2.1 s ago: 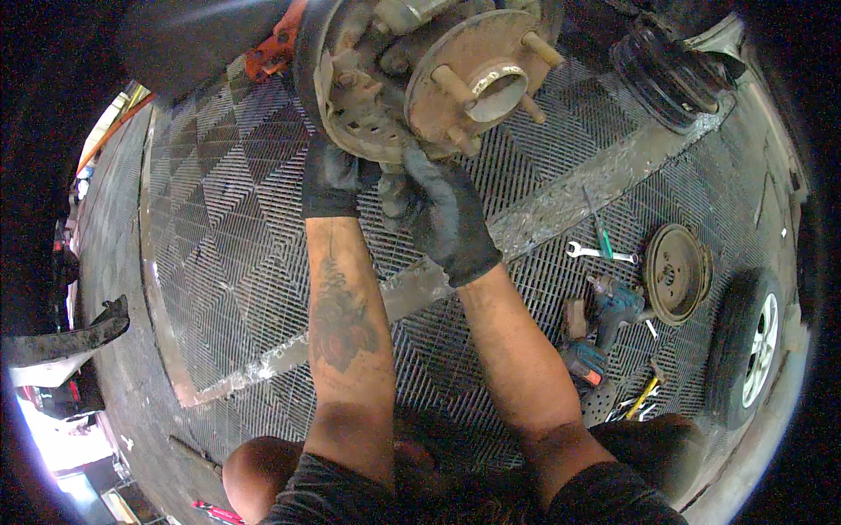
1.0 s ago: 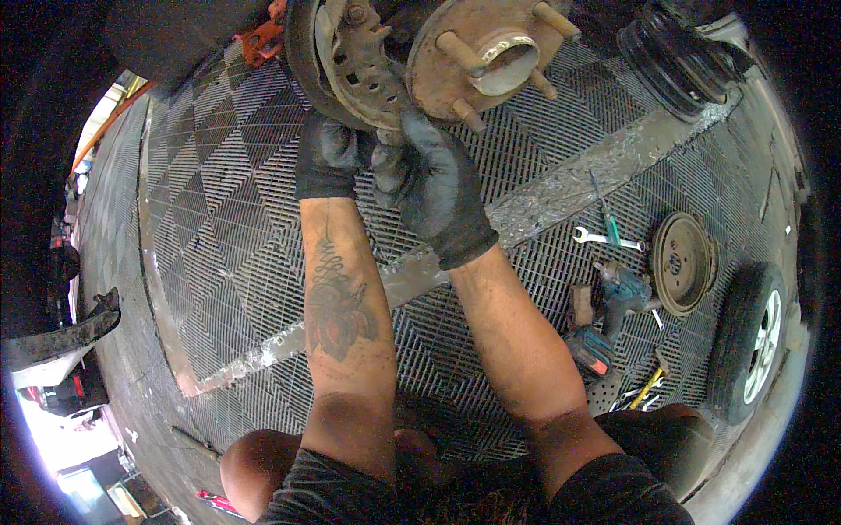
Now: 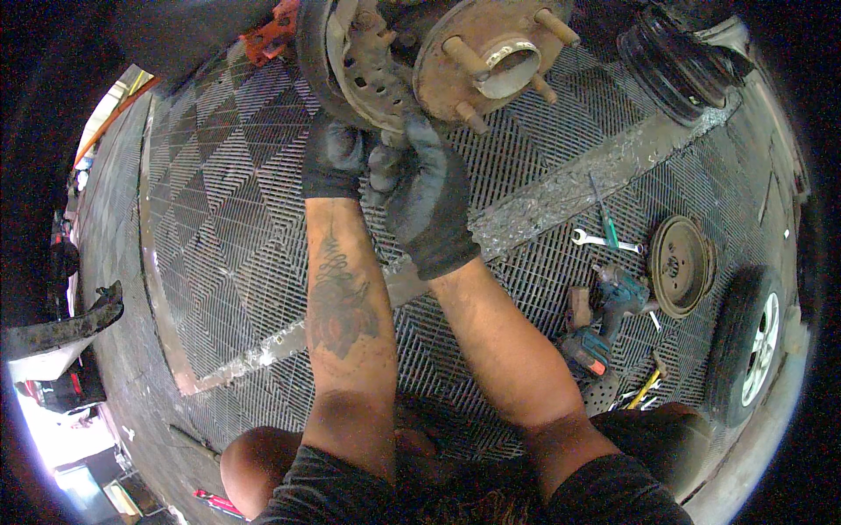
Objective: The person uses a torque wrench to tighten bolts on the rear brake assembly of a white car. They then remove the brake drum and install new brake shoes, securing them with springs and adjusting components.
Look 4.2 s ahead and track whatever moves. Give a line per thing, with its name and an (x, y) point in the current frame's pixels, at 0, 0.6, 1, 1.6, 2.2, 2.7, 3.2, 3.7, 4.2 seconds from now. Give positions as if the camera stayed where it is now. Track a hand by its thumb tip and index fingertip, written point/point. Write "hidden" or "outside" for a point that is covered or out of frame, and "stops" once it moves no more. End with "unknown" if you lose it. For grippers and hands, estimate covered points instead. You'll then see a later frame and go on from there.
curved metal brake shoe: (363, 79) (364, 85) (371, 88) (378, 86) (385, 81) (376, 85) (368, 91) (297, 69) (297, 71)
left hand: (347, 89)/(364, 72) (286, 102)/(337, 74) (358, 98)/(366, 92) (369, 107)/(366, 111) (372, 115)/(370, 120) (357, 105)/(371, 110) (365, 119)/(365, 120) (313, 104)/(335, 95) (328, 126)/(330, 110)
right hand: (415, 117)/(391, 126) (414, 118)/(385, 126) (418, 123)/(386, 133) (413, 120)/(378, 128) (420, 118)/(381, 120) (443, 123)/(407, 118) (407, 140)/(405, 164) (393, 116)/(387, 115) (448, 175)/(449, 134)

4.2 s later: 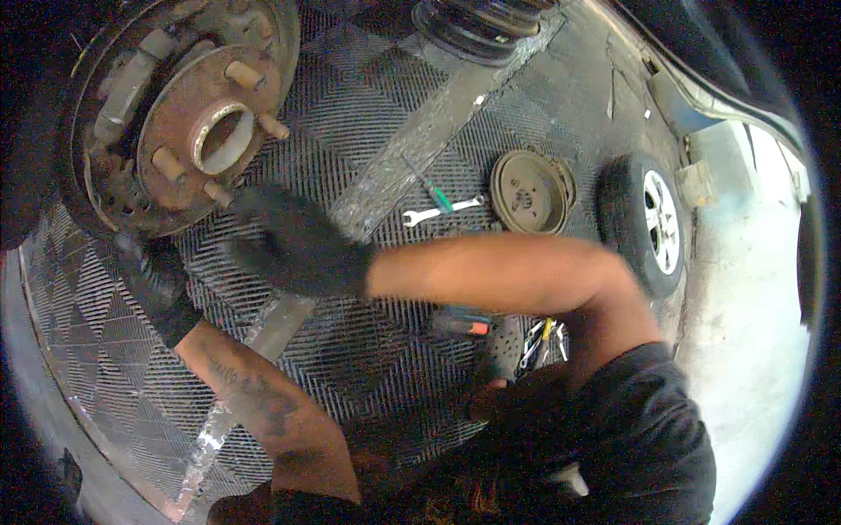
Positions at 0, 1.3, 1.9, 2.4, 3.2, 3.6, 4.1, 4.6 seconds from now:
curved metal brake shoe: (105, 188) (103, 209) (151, 183) (97, 176) (88, 175) (83, 174) (75, 173) (99, 179)
small coil spring with retainer cap: hidden hidden (212, 221) (175, 211) hidden hidden hidden hidden
left hand: (145, 228)/(142, 211) (109, 243)/(109, 214) (143, 218)/(138, 193) (129, 217)/(133, 196) (189, 341)/(182, 321) (235, 376)/(229, 356) (138, 246)/(140, 229) (136, 224)/(132, 212)
right hand: (236, 241)/(225, 202) (516, 165)/(518, 163) (206, 252)/(210, 229) (180, 228)/(187, 241) (162, 227)/(166, 212) (154, 215)/(150, 229) (174, 223)/(174, 207) (181, 229)/(181, 227)

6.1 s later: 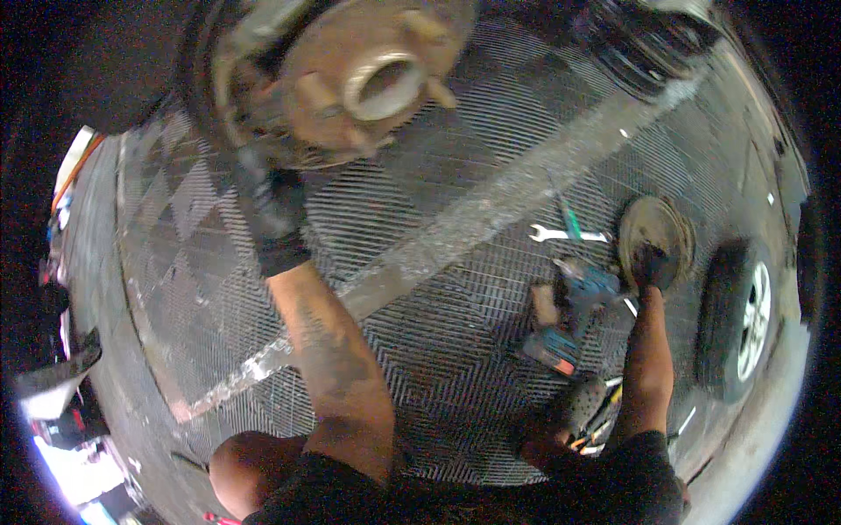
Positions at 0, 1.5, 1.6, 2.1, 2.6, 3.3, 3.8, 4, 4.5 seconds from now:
curved metal brake shoe: (252, 118) (291, 103) (292, 103) (286, 104) (288, 102) (276, 102) (264, 100) stops
left hand: (239, 159)/(251, 143) (281, 137)/(302, 137) (282, 134)/(301, 138) (279, 134)/(295, 129) (290, 136)/(300, 130) (312, 157)/(291, 129) (302, 156)/(293, 129) stops
right hand: (635, 250)/(638, 247) (343, 164)/(346, 147) (338, 160)/(340, 148) (332, 173)/(334, 159) (335, 167)/(339, 153) (335, 170)/(334, 154) (325, 166)/(336, 147) (317, 170)/(328, 147) (320, 169)/(328, 148)

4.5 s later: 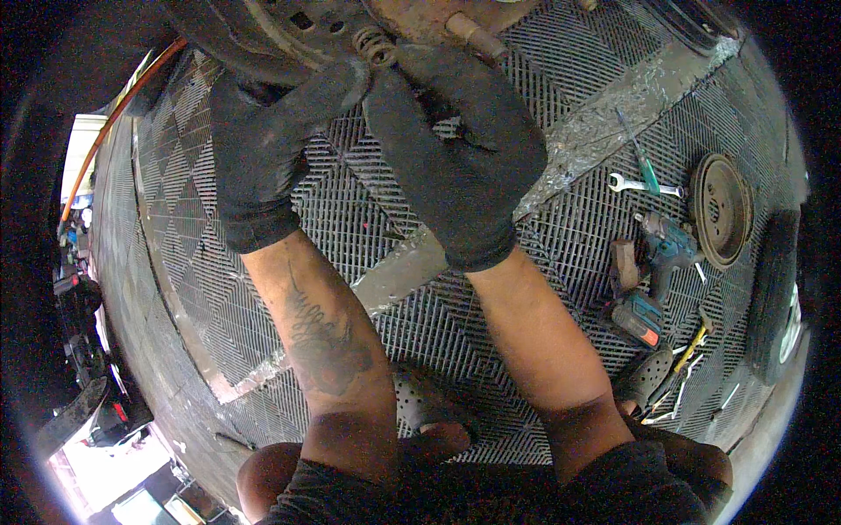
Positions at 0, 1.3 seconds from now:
right hand: (385, 92)/(399, 60) (405, 90)/(408, 72)

